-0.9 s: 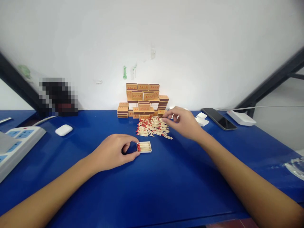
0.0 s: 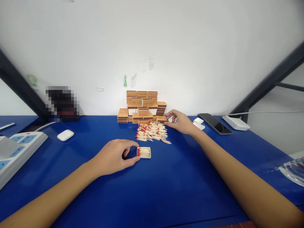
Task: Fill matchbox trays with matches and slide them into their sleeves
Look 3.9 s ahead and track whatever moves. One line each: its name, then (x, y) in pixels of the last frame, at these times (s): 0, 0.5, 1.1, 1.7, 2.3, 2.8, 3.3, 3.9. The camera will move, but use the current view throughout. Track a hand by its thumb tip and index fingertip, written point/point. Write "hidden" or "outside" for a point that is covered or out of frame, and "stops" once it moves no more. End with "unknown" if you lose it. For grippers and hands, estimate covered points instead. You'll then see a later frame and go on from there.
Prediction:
white matchbox tray filled with matches: (144, 152) (144, 152) (144, 152) (147, 149) (151, 142) (151, 141) (151, 139) (148, 141)
orange matchbox sleeve: (162, 118) (159, 123) (144, 145) (135, 139) (137, 143) (137, 142) (137, 141) (141, 142)
left hand: (139, 157)/(140, 149) (139, 152)/(138, 137) (138, 151)/(138, 143) (132, 145)/(129, 139) (133, 149)/(134, 139) (134, 142)/(132, 139) (134, 141)/(132, 137) (138, 143)/(136, 140)
right hand: (165, 123)/(166, 117) (161, 131)/(163, 124) (149, 154)/(148, 144) (154, 156)/(155, 149) (157, 149)/(154, 140) (156, 149)/(157, 139) (157, 146)/(156, 136) (147, 150)/(147, 138)

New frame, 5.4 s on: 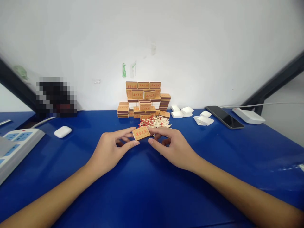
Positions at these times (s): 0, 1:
orange matchbox sleeve: (141, 133) (115, 102)
left hand: (139, 142)/(136, 127) (115, 106)/(112, 100)
right hand: (150, 140)/(143, 130) (157, 134)/(152, 136)

